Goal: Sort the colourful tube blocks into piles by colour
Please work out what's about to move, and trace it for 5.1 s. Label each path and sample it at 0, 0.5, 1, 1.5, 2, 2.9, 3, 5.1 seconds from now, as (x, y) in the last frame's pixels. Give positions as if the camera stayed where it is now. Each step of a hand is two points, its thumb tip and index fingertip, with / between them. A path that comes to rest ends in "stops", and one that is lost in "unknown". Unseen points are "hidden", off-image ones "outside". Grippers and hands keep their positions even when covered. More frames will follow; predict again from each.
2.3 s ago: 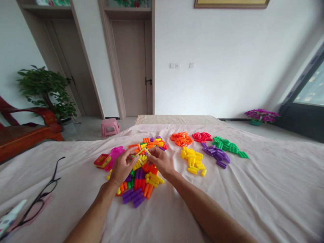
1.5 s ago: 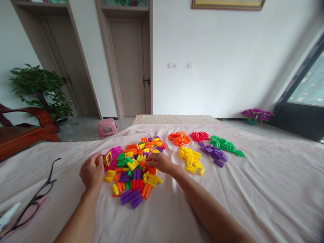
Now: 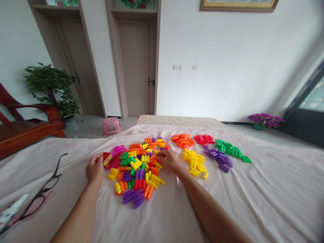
orange tube block: hidden hidden hidden (166, 155) (183, 140) hidden hidden hidden
red tube block: hidden hidden hidden hidden (167, 149) (167, 149) (167, 149) (204, 142)
right hand: (160, 158)/(157, 157) (161, 160)/(159, 156) (160, 162)/(160, 157) (167, 157)/(166, 157) (183, 144)/(182, 139) (168, 154)/(163, 150) (170, 153)/(166, 147) (205, 145)/(203, 140)

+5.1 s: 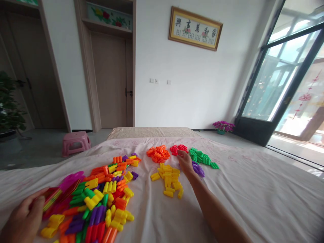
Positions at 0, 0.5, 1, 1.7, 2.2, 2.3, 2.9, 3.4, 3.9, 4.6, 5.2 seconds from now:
yellow tube block: (127, 215) (127, 215) (127, 215) (140, 196) (144, 188) (144, 188) (144, 190) (160, 168) hidden hidden hidden
purple tube block: outside outside outside (125, 212) (128, 203) stops
purple tube block: outside outside outside (101, 225) (117, 206) stops
right hand: (178, 156)/(177, 151) (166, 195)/(167, 172) (169, 178)/(168, 166) (171, 176)/(169, 171) (173, 176)/(170, 170) (172, 177)/(169, 171) (144, 188)/(146, 186) (162, 169)/(159, 168) (172, 163)/(169, 162) (155, 179)/(152, 180) (142, 182)/(141, 180)

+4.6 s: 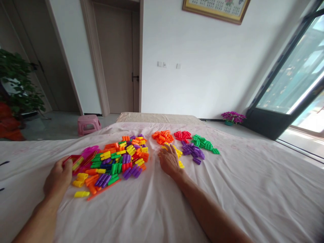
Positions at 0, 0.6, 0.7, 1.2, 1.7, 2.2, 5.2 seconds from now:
orange tube block: (145, 157) (145, 157) (146, 158) (149, 153) (163, 134) hidden hidden
right hand: (159, 157)/(157, 157) (148, 158)/(147, 156) (149, 158)/(148, 157) (152, 153)/(151, 150) (166, 135)/(164, 131) (145, 159)/(146, 154) (141, 166)/(140, 162)

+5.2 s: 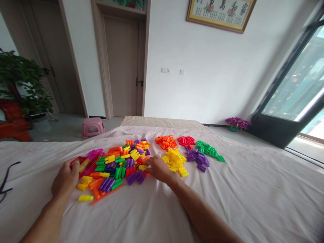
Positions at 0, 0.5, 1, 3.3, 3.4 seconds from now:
yellow tube block: (143, 167) (159, 150) hidden hidden hidden
right hand: (144, 171)/(144, 167) (161, 154)/(161, 152) (172, 150)/(171, 148) (149, 156)/(147, 154) (150, 155)/(149, 153)

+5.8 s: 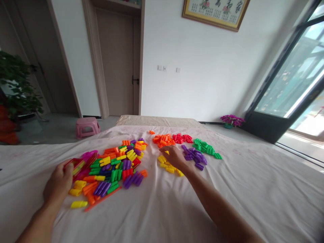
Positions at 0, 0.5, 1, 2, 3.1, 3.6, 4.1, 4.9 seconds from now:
orange tube block: (144, 173) (144, 172) (165, 137) hidden hidden hidden hidden hidden
small purple tube block: hidden hidden hidden hidden (141, 166) (165, 147) hidden hidden
right hand: (164, 153)/(160, 151) (145, 176)/(143, 172) (169, 140)/(168, 134) (146, 155)/(144, 152) (143, 169)/(141, 160) (165, 151)/(164, 143) (196, 147)/(196, 142) (139, 185)/(139, 179)

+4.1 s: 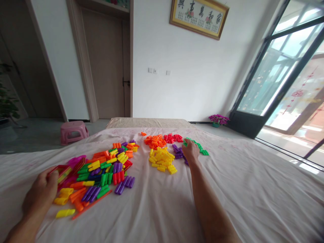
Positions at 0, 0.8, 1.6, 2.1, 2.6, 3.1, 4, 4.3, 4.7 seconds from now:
purple tube block: (129, 182) (130, 180) (142, 156) (134, 164) (175, 142) hidden hidden hidden hidden
purple tube block: (120, 188) (120, 188) (134, 162) (123, 169) (128, 184) (128, 184) (149, 151) (172, 146) hidden
left hand: (57, 171)/(55, 170) (57, 169)/(54, 169) (73, 165)/(73, 161) (124, 173)/(124, 176) (101, 162)/(104, 160) unknown
right hand: (185, 145)/(185, 140) (131, 186)/(130, 180) (143, 161)/(140, 152) (135, 169)/(133, 158) (174, 145)/(176, 141) (167, 144)/(165, 141) (149, 155)/(149, 151) (170, 147)/(172, 145) (173, 146)/(172, 142)

